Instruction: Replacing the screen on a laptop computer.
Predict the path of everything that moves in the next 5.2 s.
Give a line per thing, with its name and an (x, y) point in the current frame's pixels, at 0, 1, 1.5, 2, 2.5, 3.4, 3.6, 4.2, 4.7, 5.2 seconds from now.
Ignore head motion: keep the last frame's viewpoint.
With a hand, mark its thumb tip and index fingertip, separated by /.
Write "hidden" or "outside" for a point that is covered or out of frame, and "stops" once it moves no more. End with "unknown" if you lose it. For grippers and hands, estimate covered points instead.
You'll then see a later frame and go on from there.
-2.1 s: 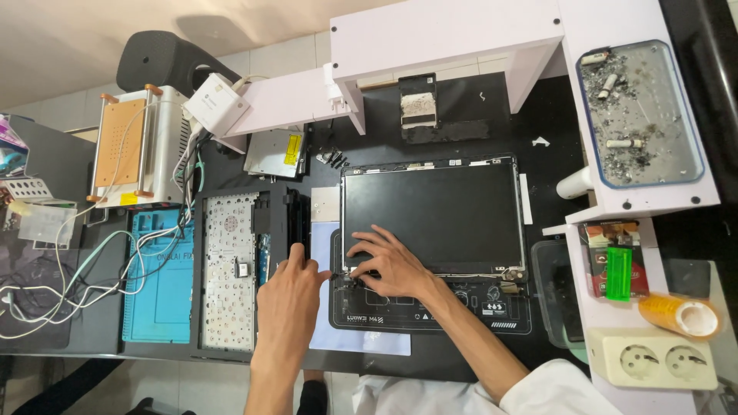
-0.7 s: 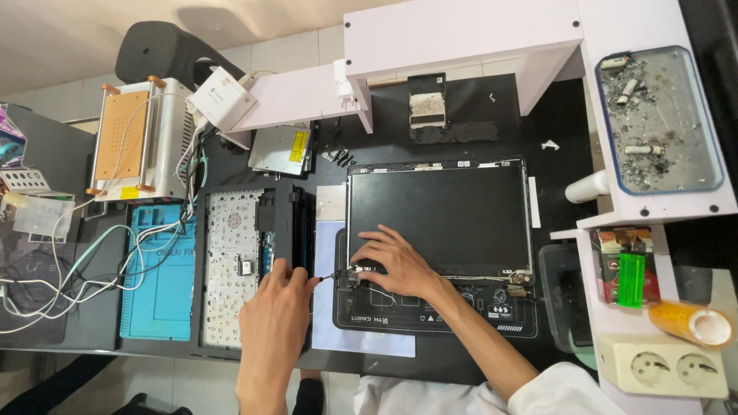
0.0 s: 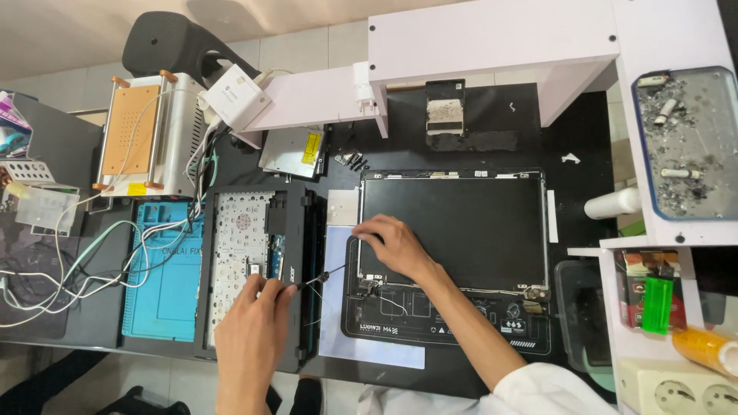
blue-handled screwdriver: (311, 281) (305, 266) (315, 195) (326, 178) (330, 174) (337, 170) (337, 170) (341, 154) (345, 158) (359, 160)
left hand: (289, 288)/(280, 295) (284, 273)/(276, 282) (318, 189)/(309, 192) (321, 172)/(319, 174) (328, 166)/(326, 169) (335, 164)/(332, 167) (337, 162)/(333, 166) (345, 139)/(330, 157) (336, 157)/(332, 155) (343, 157)/(349, 157)
right hand: (362, 236)/(355, 232) (345, 198)/(340, 194) (373, 195)/(371, 177) stops

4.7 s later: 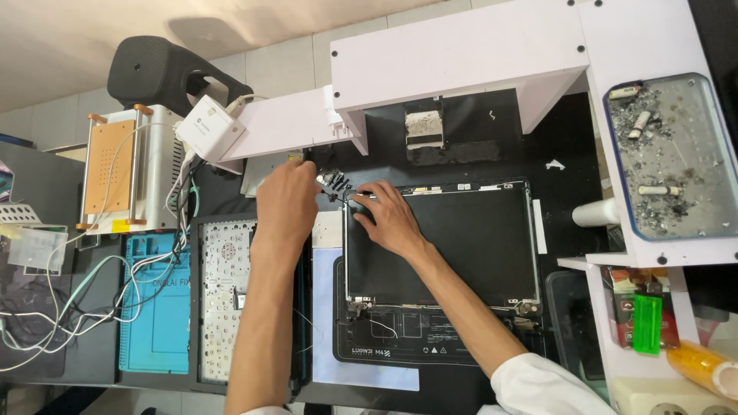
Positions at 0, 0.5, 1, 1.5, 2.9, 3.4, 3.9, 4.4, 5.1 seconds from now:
blue-handled screwdriver: (321, 188) (336, 189) (329, 191) (330, 190) (335, 194) (333, 195) (319, 210) (339, 260) (354, 272)
left hand: (311, 188)/(308, 186) (319, 186)/(325, 186) (322, 186)/(315, 188) (326, 185)/(312, 184) (310, 179)/(305, 182) (326, 187)/(314, 186) (316, 209)/(301, 214) (329, 274)/(338, 290) (345, 301)/(352, 290)
right hand: (358, 217)/(353, 198) (359, 217)/(355, 198) (358, 217)/(354, 198) (357, 217)/(354, 197) (359, 217)/(355, 198) (359, 218)/(356, 199) (365, 230)/(362, 209) (408, 292)/(405, 269) (513, 326)/(527, 303)

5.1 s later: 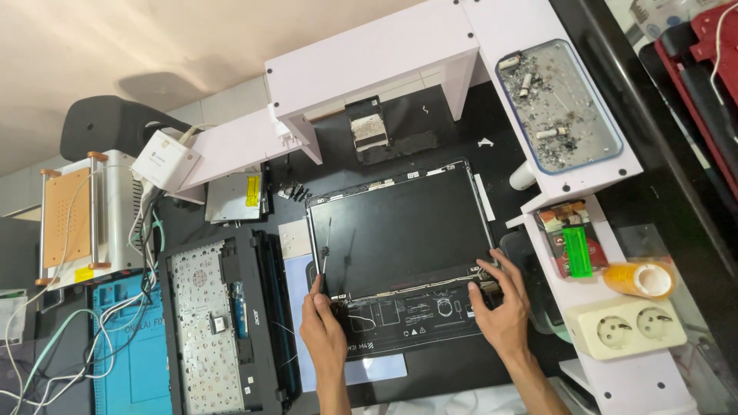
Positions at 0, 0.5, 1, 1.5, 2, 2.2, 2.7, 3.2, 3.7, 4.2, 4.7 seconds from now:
blue-handled screwdriver: (323, 267) (310, 262) (323, 257) (394, 274) (434, 269) (437, 270) (447, 271) (470, 273) (478, 267) hidden hidden
left hand: (318, 294)/(325, 286) (306, 288)/(314, 281) (311, 285)/(309, 273) (393, 273)/(391, 268) (430, 267)/(428, 263) (434, 270)/(433, 264) (448, 273)/(443, 266) (479, 273)/(471, 268) (487, 258)/(472, 268) (464, 278)/(475, 263) (455, 275)/(460, 275)
right hand: (472, 286)/(480, 262) (466, 280)/(472, 257) (466, 282)/(477, 259) (467, 285)/(471, 279) (470, 285)/(471, 278) (472, 287)/(474, 280) stops

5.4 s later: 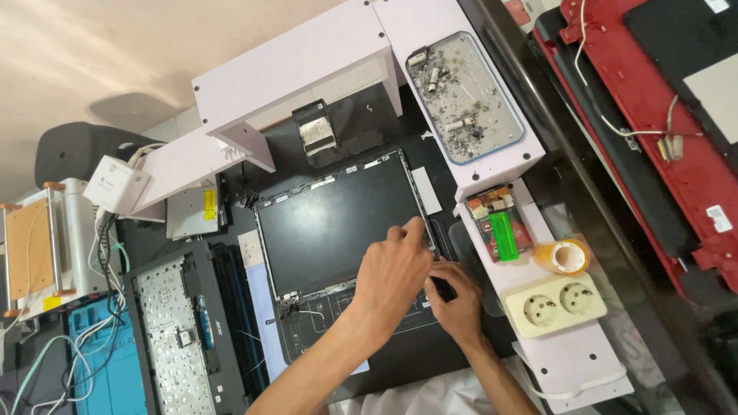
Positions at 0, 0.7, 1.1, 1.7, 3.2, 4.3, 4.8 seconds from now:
blue-handled screwdriver: hidden (419, 260) (418, 258) (380, 252) (221, 344) (365, 272) (398, 260)
left hand: (402, 264)/(404, 257) (392, 268)/(397, 255) (391, 269)/(397, 256) (370, 253)/(359, 256) (193, 371)/(197, 370) (355, 271)/(359, 265) (393, 260)/(392, 254)
right hand: (427, 277)/(429, 270) (425, 276)/(430, 268) (427, 276)/(432, 263) (440, 265)/(439, 254) (248, 250)/(241, 245) (427, 285)/(436, 269) (434, 282)/(437, 266)

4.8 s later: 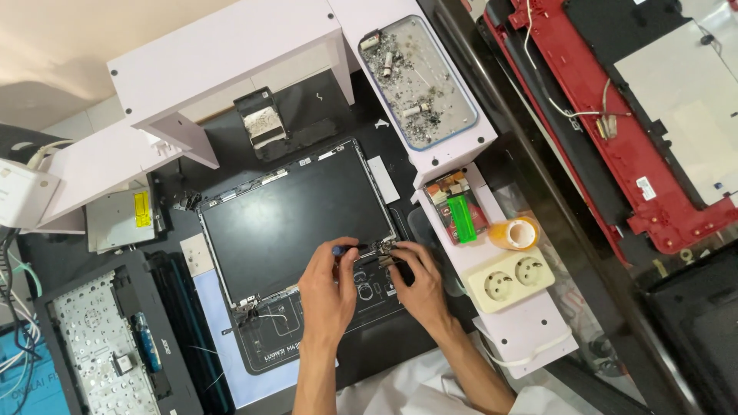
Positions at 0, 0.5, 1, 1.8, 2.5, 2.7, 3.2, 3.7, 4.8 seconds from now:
blue-handled screwdriver: (356, 248) (375, 242) (381, 240) (396, 240) (398, 237) hidden hidden hidden (369, 242)
left hand: (351, 248)/(350, 243) (376, 242)/(373, 238) (384, 240)/(381, 236) (403, 243)/(395, 240) (403, 236)/(379, 257) (388, 246)/(391, 236) (380, 243)/(382, 235) (375, 243)/(378, 236) (362, 237)/(346, 239)
right hand: (393, 267)/(394, 251) (394, 266)/(395, 249) (396, 266)/(396, 250) (395, 266)/(397, 249) (393, 265)/(397, 250) (393, 265)/(397, 249) (393, 265)/(397, 249) (392, 263)/(396, 248) (412, 252)/(407, 241)

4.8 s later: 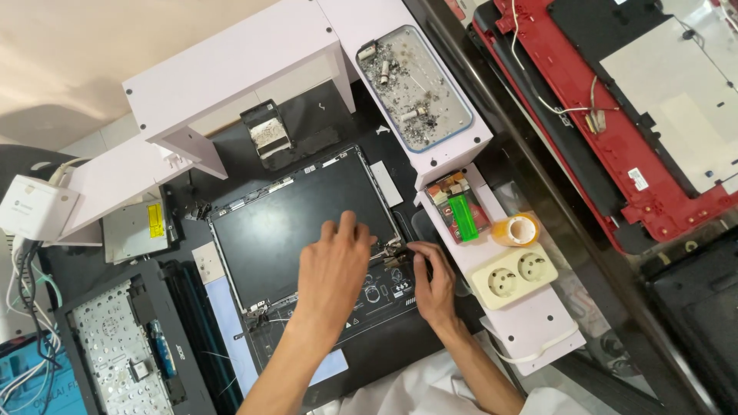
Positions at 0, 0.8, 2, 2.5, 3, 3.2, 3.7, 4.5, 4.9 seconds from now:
blue-handled screwdriver: (376, 246) (187, 317) (282, 294) (359, 255) (384, 245) hidden hidden hidden hidden
left hand: (369, 241)/(354, 243) (150, 337)/(152, 350) (284, 290)/(280, 286) (362, 255)/(359, 249) (397, 246)/(385, 245) (407, 237)/(387, 243) (394, 236)/(393, 239) (392, 241)/(395, 237) (384, 241)/(387, 236)
right hand: (419, 255)/(413, 245) (253, 264)/(248, 258) (389, 266)/(399, 251) (393, 269)/(400, 258) (394, 268)/(401, 257) (397, 270)/(402, 258) stops

